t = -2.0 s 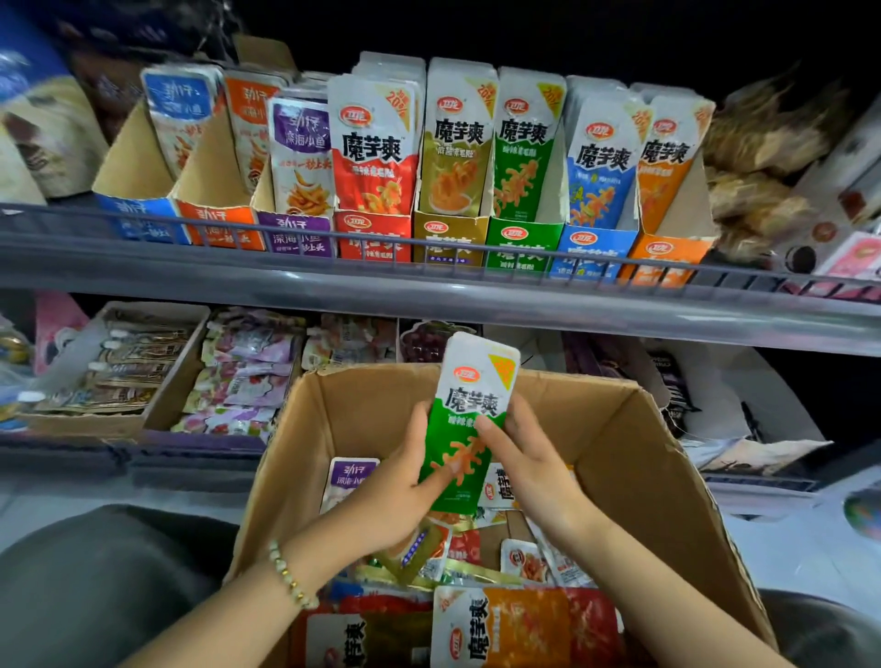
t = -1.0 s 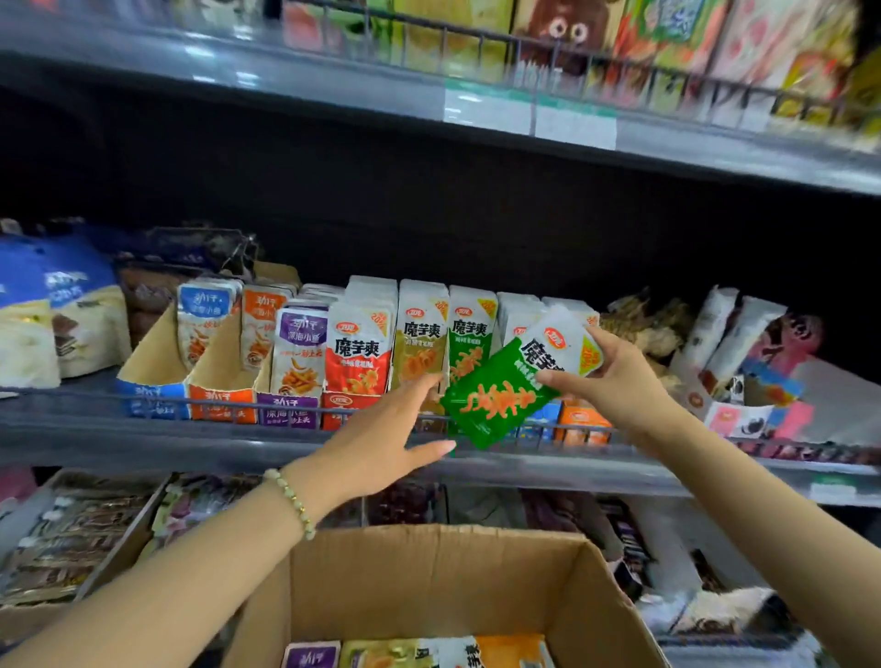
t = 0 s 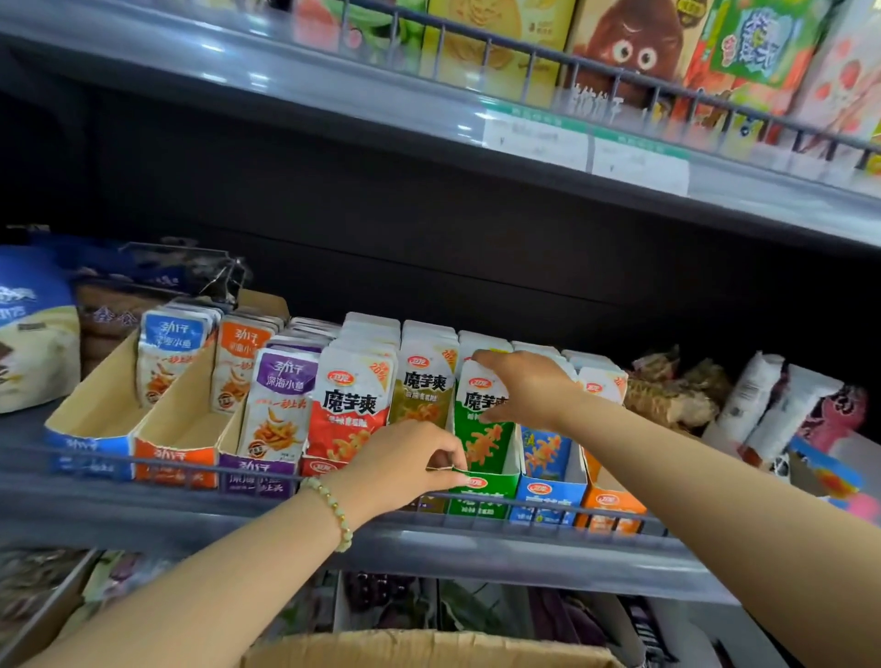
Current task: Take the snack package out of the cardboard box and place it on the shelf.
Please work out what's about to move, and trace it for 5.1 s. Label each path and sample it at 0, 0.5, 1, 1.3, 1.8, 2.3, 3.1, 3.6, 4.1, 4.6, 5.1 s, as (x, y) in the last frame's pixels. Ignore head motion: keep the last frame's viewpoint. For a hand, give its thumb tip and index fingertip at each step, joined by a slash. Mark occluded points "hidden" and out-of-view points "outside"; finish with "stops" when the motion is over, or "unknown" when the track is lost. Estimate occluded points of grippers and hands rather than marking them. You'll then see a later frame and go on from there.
orange konjac snack packets: outside outside outside outside outside outside outside outside outside (632, 656) (694, 410)
left hand: (473, 474)/(470, 470) (477, 473)/(470, 469) (450, 600)/(459, 526) outside outside outside outside outside/(431, 628) outside outside/(610, 632) (627, 479)/(601, 439)
right hand: (480, 411)/(469, 345) (482, 397)/(468, 332) (496, 550)/(481, 488) outside outside outside outside outside (517, 659)/(507, 625) (624, 626)/(624, 549) (692, 412)/(722, 366)

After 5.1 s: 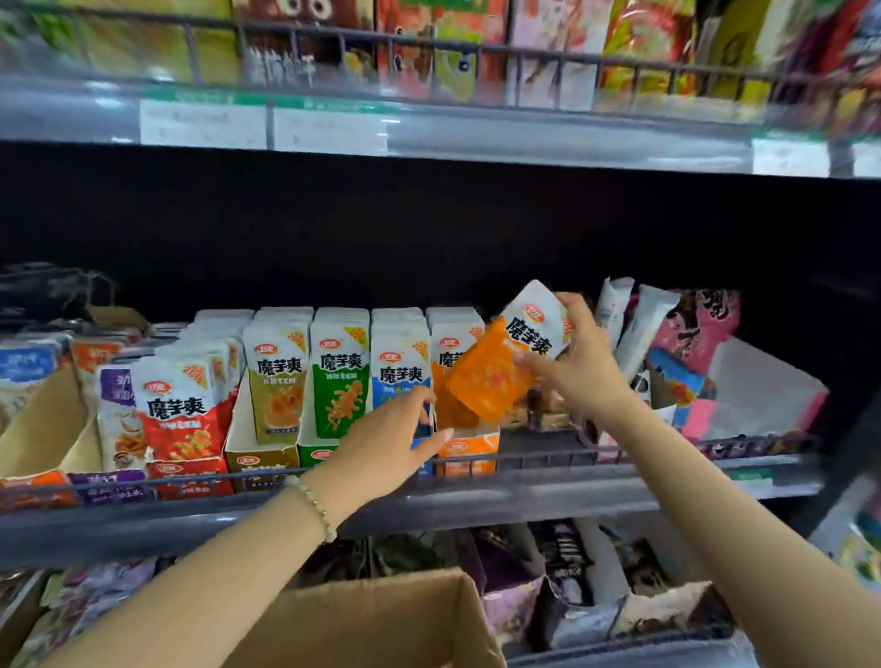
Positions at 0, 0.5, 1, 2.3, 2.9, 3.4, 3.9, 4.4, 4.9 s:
orange konjac snack packets: (507, 353) (457, 376) (457, 377) (462, 367) stops
olive-yellow konjac snack packets: outside outside outside outside outside outside (262, 664) outside (238, 657)
left hand: (456, 427)/(443, 391) (453, 430)/(449, 431) (407, 464)/(414, 427) outside outside outside outside/(274, 646) (168, 655)/(189, 608) outside/(218, 610)
right hand: (515, 353)/(540, 304) (460, 366)/(452, 321) (468, 376)/(466, 316) outside outside (372, 645)/(353, 646) outside/(299, 622) outside (241, 596)/(322, 516)

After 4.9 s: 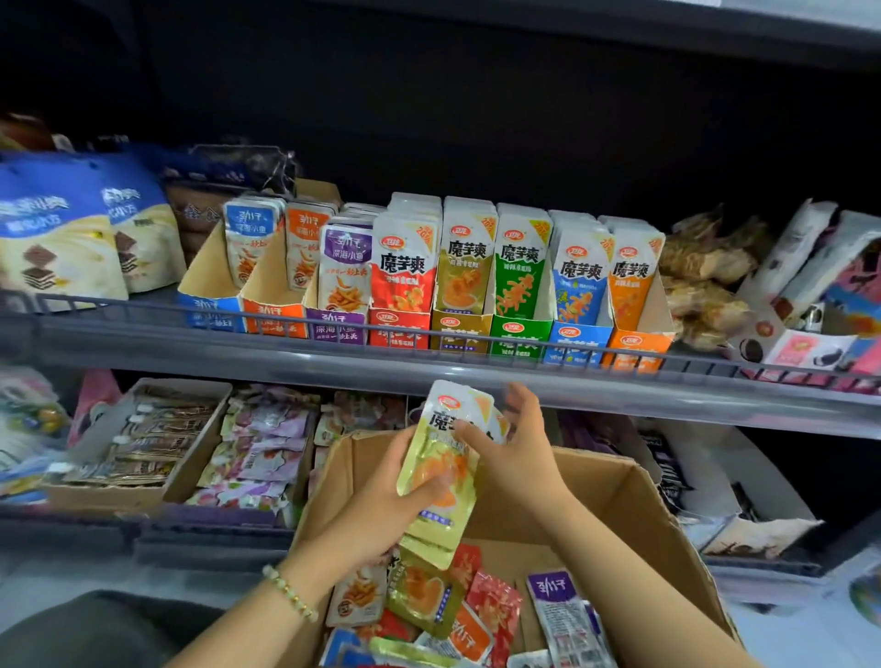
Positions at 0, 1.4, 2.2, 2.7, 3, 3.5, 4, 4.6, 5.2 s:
olive-yellow konjac snack packets: (446, 471) (484, 307) (467, 270) stops
orange-and-white fish snack packets: outside outside outside outside outside outside outside (541, 653) outside
left hand: (453, 475)/(445, 427) (469, 338)/(462, 285) (450, 310)/(449, 307) (448, 318)/(449, 295) (383, 399)/(384, 360) (353, 512)/(326, 446) (360, 514)/(329, 446) (422, 516)/(410, 486) (402, 548)/(424, 532)
right hand: (453, 425)/(506, 381) (492, 299)/(502, 238) (467, 264)/(472, 212) (466, 257)/(470, 191) (475, 327)/(471, 280) (404, 594)/(420, 560) outside/(426, 665) (509, 581)/(500, 575) (537, 542)/(523, 555)

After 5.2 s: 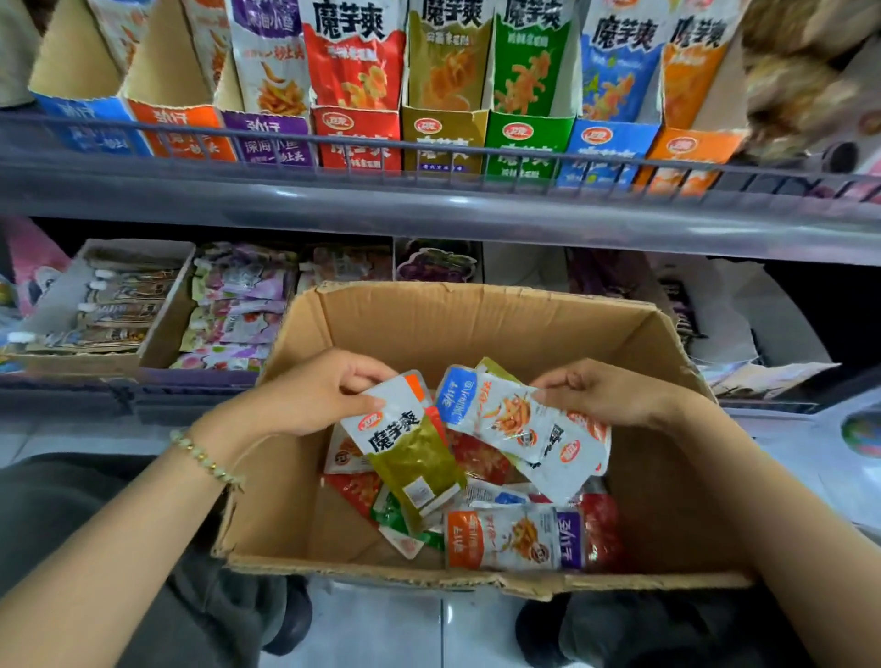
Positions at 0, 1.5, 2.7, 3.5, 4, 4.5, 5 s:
orange-and-white fish snack packets: (502, 537) (357, 358) (420, 362) (408, 322) (400, 330) (374, 274) (299, 243)
left hand: (385, 406)/(409, 390) (359, 297)/(368, 296) (424, 345)/(400, 334) (368, 288)/(370, 266) (337, 262)/(356, 272) (370, 281)/(350, 241) (302, 259)/(293, 211)
right hand: (535, 396)/(519, 408) (525, 385)/(523, 394) (525, 438)/(544, 418) (454, 341)/(469, 317) (392, 278)/(394, 279) (362, 219)/(377, 207) (282, 216)/(275, 146)

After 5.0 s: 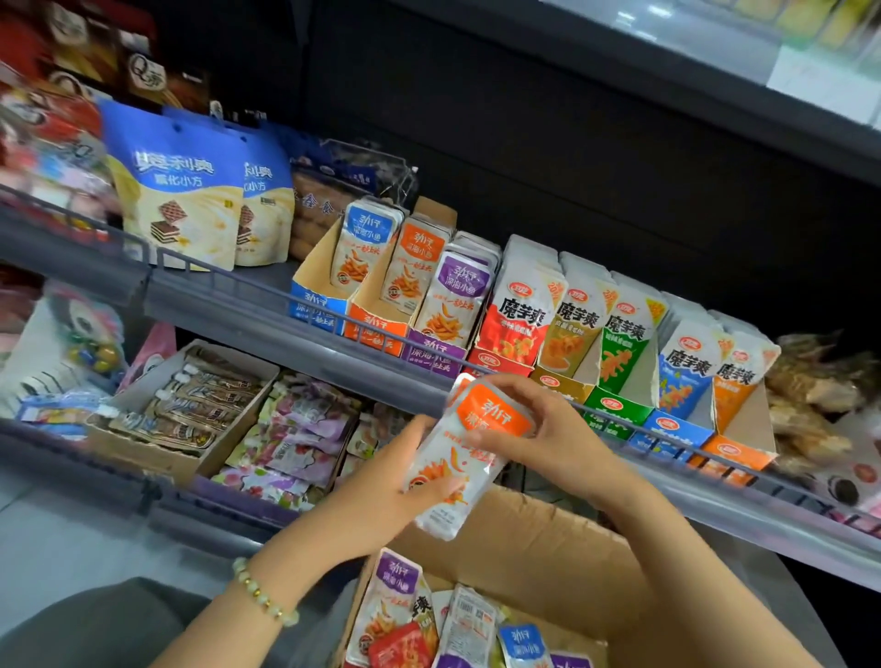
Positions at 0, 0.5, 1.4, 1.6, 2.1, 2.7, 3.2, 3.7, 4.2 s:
orange-and-white fish snack packets: (465, 455) (448, 311) (406, 257) (403, 264) stops
red konjac snack packets: (402, 649) hidden hidden hidden hidden hidden outside (450, 604) (402, 485)
left hand: (470, 471)/(464, 427) (411, 346)/(419, 321) (379, 288)/(359, 300) (376, 286)/(359, 297) (377, 289)/(365, 300) (395, 400)/(394, 366) (418, 544)/(397, 473) (448, 552)/(422, 468) (390, 476)/(375, 456)
right hand: (468, 436)/(471, 384) (461, 291)/(460, 283) (410, 257)/(416, 220) (404, 264)/(411, 221) (402, 259)/(410, 213) (443, 311)/(437, 279) outside/(412, 607) (466, 581)/(464, 573) (390, 663)/(381, 629)

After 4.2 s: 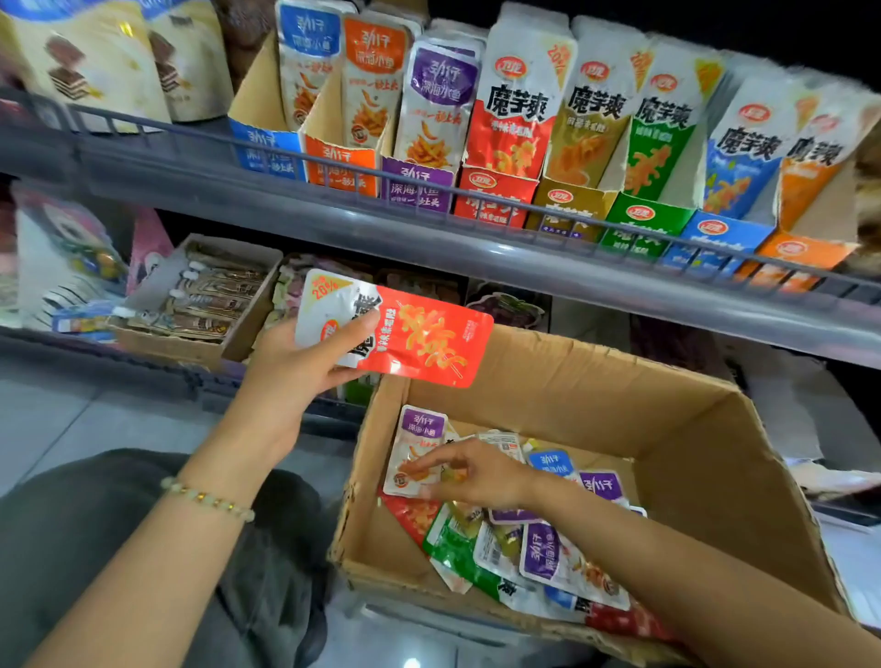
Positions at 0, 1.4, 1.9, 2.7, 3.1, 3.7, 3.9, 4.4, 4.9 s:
red konjac snack packets: (394, 331) (454, 360) (672, 401) (849, 392) (782, 408) (690, 409) (690, 412) (676, 412) (627, 391)
red konjac snack packet: hidden (648, 604) (648, 604) (638, 537) (628, 391) (665, 354) (665, 364) hidden hidden
left hand: (375, 320)/(364, 307) (461, 306)/(461, 304) (676, 353)/(677, 341) (661, 516)/(641, 513) (607, 342)/(598, 340) (624, 378)/(616, 323) (629, 393)/(647, 361) (701, 431)/(673, 387) (653, 420)/(619, 365)
right hand: (419, 491)/(410, 466) (645, 364)/(648, 347) (676, 393)/(653, 379) (856, 378)/(833, 364) (794, 369)/(776, 368) (710, 377)/(673, 365) (702, 379)/(677, 361) (702, 373)/(712, 353) (640, 368)/(664, 314)

